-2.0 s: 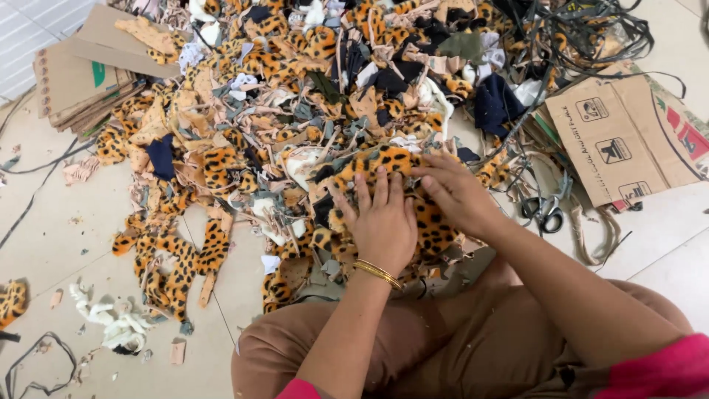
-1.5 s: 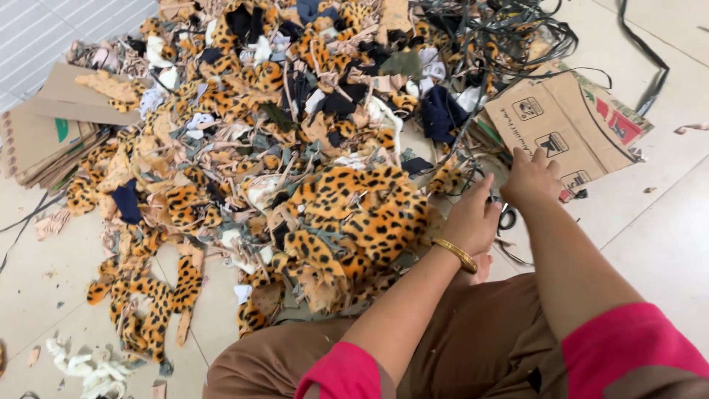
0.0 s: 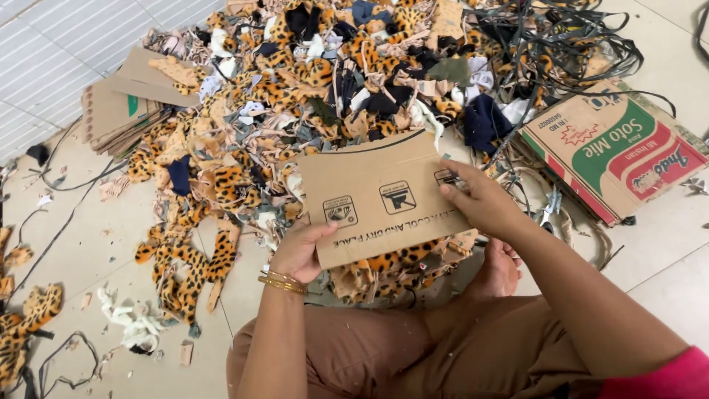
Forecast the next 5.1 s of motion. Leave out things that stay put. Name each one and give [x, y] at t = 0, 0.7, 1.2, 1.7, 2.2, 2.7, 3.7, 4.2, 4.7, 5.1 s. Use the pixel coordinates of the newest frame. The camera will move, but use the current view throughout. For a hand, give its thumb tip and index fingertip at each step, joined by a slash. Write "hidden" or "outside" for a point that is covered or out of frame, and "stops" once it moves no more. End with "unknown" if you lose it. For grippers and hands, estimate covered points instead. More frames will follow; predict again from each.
brown cardboard piece with black handling symbols: [382, 199] [372, 215] [373, 218] [364, 220] [369, 223] [368, 221] [374, 220] [375, 220] [368, 218] [368, 218]
dark plastic tying strap: hidden hidden [496, 183] [404, 208] [363, 213] [351, 215] [358, 214] [361, 211] [355, 201] [380, 188]
left hand: [340, 222]/[339, 210] [418, 215]/[404, 183] [417, 224]/[403, 194] [413, 231]/[403, 196] [378, 204]/[384, 193] [292, 209]/[305, 212] [310, 262]/[309, 264] [273, 230]/[279, 229] [202, 228]/[209, 236] [342, 176]/[344, 171]
right hand: [442, 188]/[438, 162] [447, 191]/[445, 173] [477, 214]/[486, 210] [383, 219]/[399, 220] [391, 219]/[382, 204] [366, 224]/[370, 219] [373, 221]/[378, 217] [372, 221]/[377, 216] [368, 211]/[373, 208] [381, 190]/[381, 190]

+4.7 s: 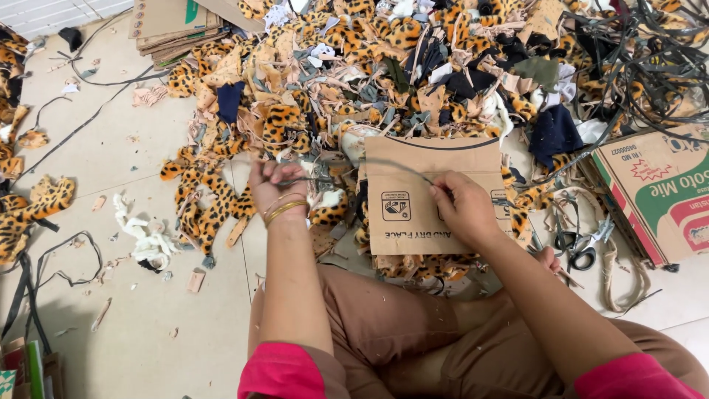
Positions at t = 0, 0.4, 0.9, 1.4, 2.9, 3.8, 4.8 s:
brown cardboard piece with black handling symbols: [434, 196] [434, 196] [434, 196] [434, 196] [452, 196] [445, 201] [441, 201]
dark plastic tying strap: [421, 175] [459, 168] [438, 159] [442, 163] [452, 169] [423, 190] [422, 190]
left hand: [254, 160]/[261, 171] [422, 145]/[425, 141] [433, 160]/[443, 160] [437, 185]/[428, 192] [393, 162]/[385, 184] [369, 182]/[358, 202] [417, 175]/[395, 203]
right hand: [432, 189]/[435, 188] [461, 170]/[459, 171] [447, 170]/[448, 171] [460, 165]/[461, 165] [505, 163]/[508, 166] [447, 191]/[449, 183] [428, 193]/[429, 191]

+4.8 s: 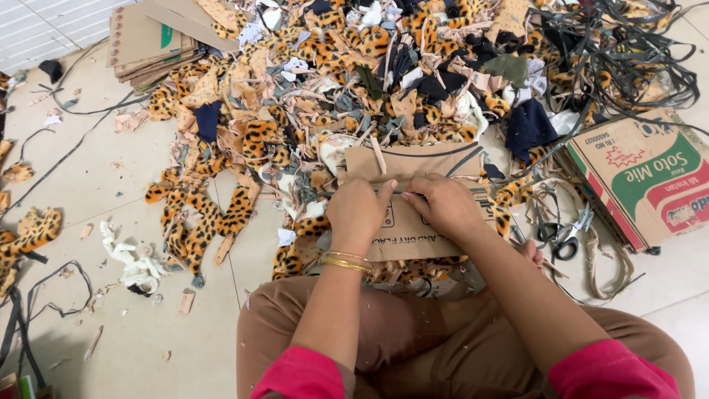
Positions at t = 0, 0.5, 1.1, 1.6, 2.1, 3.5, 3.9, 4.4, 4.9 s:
dark plastic tying strap: [398, 193] [396, 194] [402, 196] [408, 190] [415, 178] [409, 189] [407, 195] [410, 194] [401, 197]
left hand: [391, 180]/[372, 208] [387, 195]/[385, 194] [404, 197]/[394, 199] [405, 195]/[408, 191] [402, 179]/[414, 177] [413, 191]/[411, 195] [398, 201]/[388, 187] [410, 196]/[415, 191] [396, 203]/[388, 188]
right hand: [404, 195]/[406, 194] [404, 194]/[408, 193] [405, 190]/[415, 197] [410, 188]/[421, 198] [425, 182]/[424, 179] [411, 184]/[404, 178] [415, 183]/[411, 183] [422, 185]/[413, 183] [407, 192]/[403, 190]

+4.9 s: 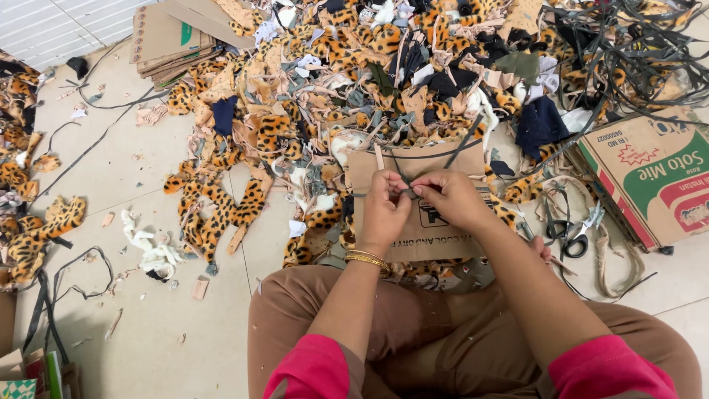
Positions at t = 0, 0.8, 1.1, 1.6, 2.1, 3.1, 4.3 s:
dark plastic tying strap: hidden hidden hidden hidden [433, 273] [455, 242] [424, 238]
left hand: [405, 196]/[398, 181] [403, 195]/[398, 202] [421, 202]/[405, 186] [421, 245]/[421, 208] [419, 244]/[419, 208] [426, 244]/[423, 207] [431, 204]/[419, 203]
right hand: [416, 186]/[413, 184] [441, 186]/[439, 179] [443, 190]/[436, 178] [437, 251]/[434, 238] [435, 295]/[434, 284] [479, 195]/[472, 223] [400, 163]/[412, 172]

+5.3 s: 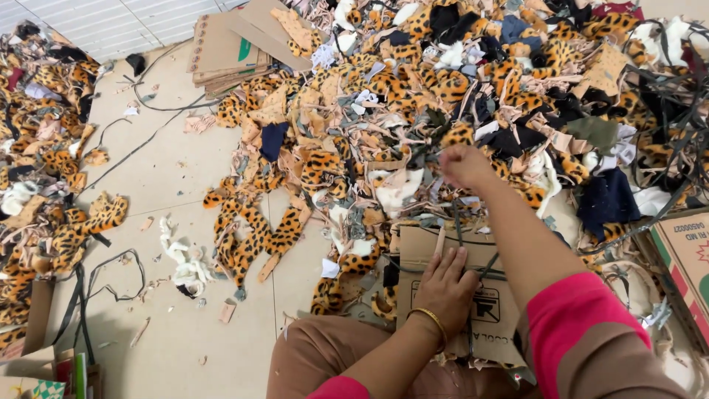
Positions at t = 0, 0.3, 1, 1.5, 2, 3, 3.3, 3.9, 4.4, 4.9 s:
brown cardboard piece with black handling symbols: [460, 294] [461, 294] [460, 295] [464, 295] [461, 295] [476, 311] stops
dark plastic tying strap: [470, 316] [471, 318] [470, 321] [469, 319] [470, 322] [478, 341] stops
leopard-print scrap with tan backing: hidden hidden hidden hidden hidden hidden hidden [483, 197] [442, 133] [442, 133]
left hand: [474, 286]/[470, 281] [473, 286]/[471, 284] [472, 288]/[469, 282] [470, 287]/[471, 282] [470, 289]/[472, 282] [483, 306]/[485, 304] stops
right hand: [447, 168]/[442, 168] [466, 216]/[472, 223] [432, 207]/[429, 210] [446, 173]/[445, 156] [462, 216]/[465, 223] [478, 219]/[490, 234] [485, 229]/[485, 228] [513, 178]/[513, 175] [470, 223]/[478, 222] [470, 228]/[473, 225]

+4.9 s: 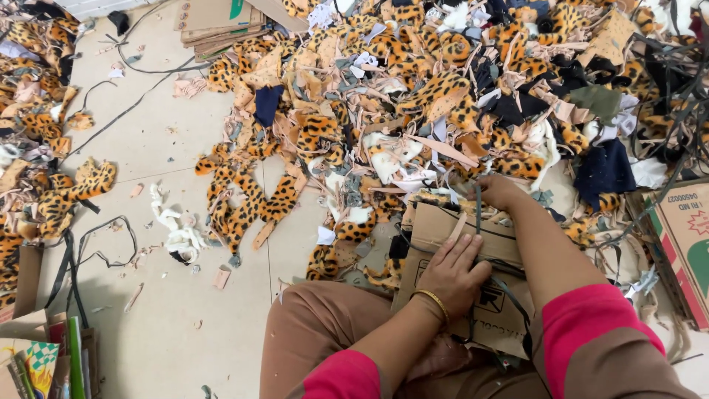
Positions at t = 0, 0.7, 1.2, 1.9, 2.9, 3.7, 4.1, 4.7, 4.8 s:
brown cardboard piece with black handling symbols: [471, 277] [471, 277] [471, 277] [478, 277] [484, 278] [483, 282] [484, 285] [492, 297] [492, 297]
dark plastic tying strap: [472, 308] [472, 309] [471, 309] [473, 309] [472, 311] [474, 310] [473, 313] [468, 293] [471, 293]
left hand: [486, 271]/[483, 267] [485, 271]/[483, 267] [484, 270]/[483, 266] [486, 268]/[482, 265] [484, 270]/[482, 269] [481, 266]/[483, 264] [494, 257]/[483, 249] [482, 241]/[470, 236] [473, 227]/[475, 234]
right hand: [468, 199]/[471, 197] [481, 193]/[494, 198] [482, 198]/[482, 195] [489, 130]/[495, 112] [563, 211]/[537, 211] [535, 195]/[549, 175] [486, 232]/[465, 229] [532, 283]/[529, 273] [504, 297]/[496, 288]

